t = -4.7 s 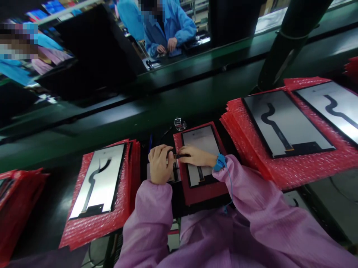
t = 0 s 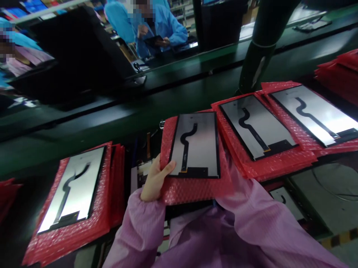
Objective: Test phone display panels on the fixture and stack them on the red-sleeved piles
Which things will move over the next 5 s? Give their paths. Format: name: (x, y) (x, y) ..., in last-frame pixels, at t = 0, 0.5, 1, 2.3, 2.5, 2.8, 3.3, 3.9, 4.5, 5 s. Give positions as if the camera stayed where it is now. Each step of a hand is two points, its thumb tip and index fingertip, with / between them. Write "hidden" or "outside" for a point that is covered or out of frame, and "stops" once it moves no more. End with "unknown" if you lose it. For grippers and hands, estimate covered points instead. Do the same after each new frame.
display panel with black ribbon cable: (195, 145) (186, 147) (188, 149) (190, 158) (190, 158) (187, 159) (184, 159) stops
red bubble-wrap sleeve: (195, 157) (186, 155) (187, 156) (190, 166) stops
orange flex test cable: (149, 145) (149, 145) (149, 145) (149, 145) (149, 145) (149, 145) (148, 146) (131, 143) (154, 153) (158, 159)
left hand: (178, 159)/(174, 154) (166, 150)/(164, 144) (167, 152)/(160, 136) (175, 170)/(170, 150) (179, 173)/(172, 151) (166, 155)/(161, 144) (147, 153)/(136, 141) (133, 144)/(142, 148) (156, 155)/(160, 156) (159, 159)/(160, 164)

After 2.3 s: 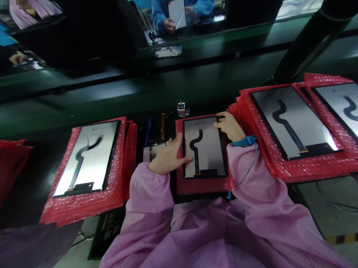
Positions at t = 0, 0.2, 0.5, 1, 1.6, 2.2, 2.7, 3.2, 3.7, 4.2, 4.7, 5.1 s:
orange flex test cable: (163, 126) (163, 126) (163, 126) (164, 128) (152, 122) (174, 136) (177, 143) (179, 145) (180, 146) (180, 146) hidden hidden
left hand: (189, 157)/(185, 135) (193, 160)/(186, 137) (181, 140)/(176, 128) (161, 135)/(152, 121) (153, 123)/(160, 129) (174, 138)/(177, 141) (177, 143)/(177, 148) (178, 145)/(179, 150) (178, 146)/(178, 151) (178, 146)/(178, 151) (180, 147)/(179, 151) (181, 147)/(181, 150)
right hand: (213, 124)/(214, 116) (212, 124)/(211, 115) (204, 140)/(203, 131) (193, 153)/(189, 132) (193, 151)/(185, 135) (200, 135)/(192, 122) (185, 145)/(187, 152) stops

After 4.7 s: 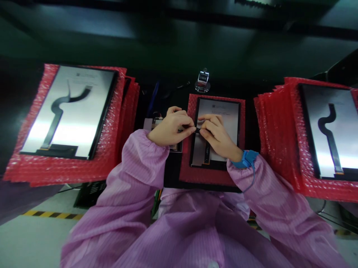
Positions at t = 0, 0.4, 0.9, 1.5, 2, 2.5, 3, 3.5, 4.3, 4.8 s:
display panel with black ribbon cable: (215, 133) (215, 133) (215, 133) (215, 133) (215, 133) (216, 136) (175, 124) (179, 123) (197, 114) (198, 119)
left hand: (195, 128)/(191, 132) (196, 128)/(193, 131) (195, 130)/(193, 132) (173, 141)/(176, 135) (174, 148)/(182, 137) (198, 162)/(200, 149) (142, 108)/(168, 104) (167, 118)/(166, 97) (157, 114)/(181, 103) (167, 122)/(181, 110)
right hand: (200, 130)/(201, 135) (201, 130)/(201, 135) (200, 131)/(200, 136) (208, 124)/(202, 118) (219, 120)/(216, 111) (228, 152)/(237, 139) (184, 166)/(190, 128) (196, 147)/(200, 132) (211, 159)/(236, 119) (188, 118)/(183, 101)

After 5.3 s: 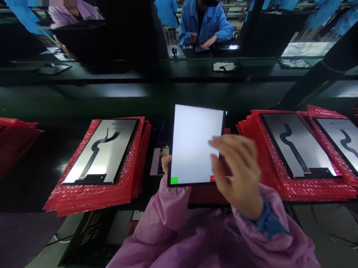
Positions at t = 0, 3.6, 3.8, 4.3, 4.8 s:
display panel with black ribbon cable: (197, 145) (192, 142) (193, 142) (198, 144) (214, 149)
left hand: (169, 150)/(181, 141) (165, 145)/(182, 140) (165, 145)/(178, 141) (175, 145)/(192, 142) (207, 145)/(212, 136)
right hand: (214, 152)/(205, 140) (228, 117)/(228, 120) (229, 114)/(226, 117) (199, 104)/(201, 116) (209, 115)/(212, 116)

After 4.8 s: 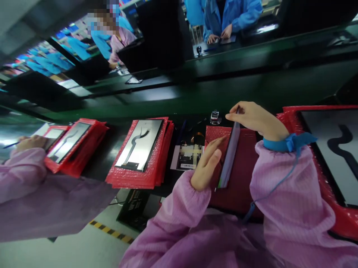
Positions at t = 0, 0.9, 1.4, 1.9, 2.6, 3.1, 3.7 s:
display panel with black ribbon cable: (229, 152) (232, 152) (255, 158) (231, 159) stops
orange flex test cable: (197, 136) (197, 136) (197, 136) (197, 136) (202, 145) (200, 148) hidden
left hand: (219, 149)/(227, 139) (198, 169)/(199, 160) (208, 179)/(211, 164) (208, 179)/(209, 163) (206, 145)/(207, 139) (204, 151)/(204, 148) (202, 153)/(204, 156)
right hand: (226, 116)/(230, 117) (231, 116)/(234, 115) (272, 126)/(276, 101) (246, 138)/(246, 126) (208, 152)/(212, 154) (205, 150)/(207, 156) (208, 156)/(208, 158)

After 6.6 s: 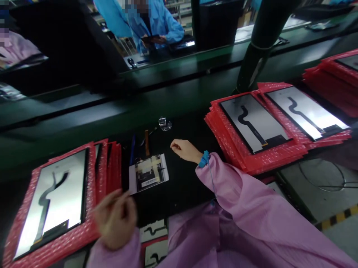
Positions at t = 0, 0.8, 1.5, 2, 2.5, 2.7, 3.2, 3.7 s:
display panel with black ribbon cable: (254, 123) (254, 123) (254, 123) (254, 123) (239, 151) (200, 157) (190, 155) (187, 156)
red bubble-wrap sleeve: (257, 131) (257, 131) (257, 131) (255, 131) (239, 160) (200, 165) (191, 160) (188, 161)
blue pen-like tool: (133, 150) (133, 150) (133, 150) (133, 150) (133, 150) (133, 150) (132, 145) (140, 138)
right hand: (173, 148)/(172, 149) (165, 127)/(160, 118) (210, 162)/(205, 149) (251, 164)/(249, 159) (214, 199)/(206, 200) (198, 217)/(192, 205) (201, 183)/(202, 161) (201, 181)/(202, 174)

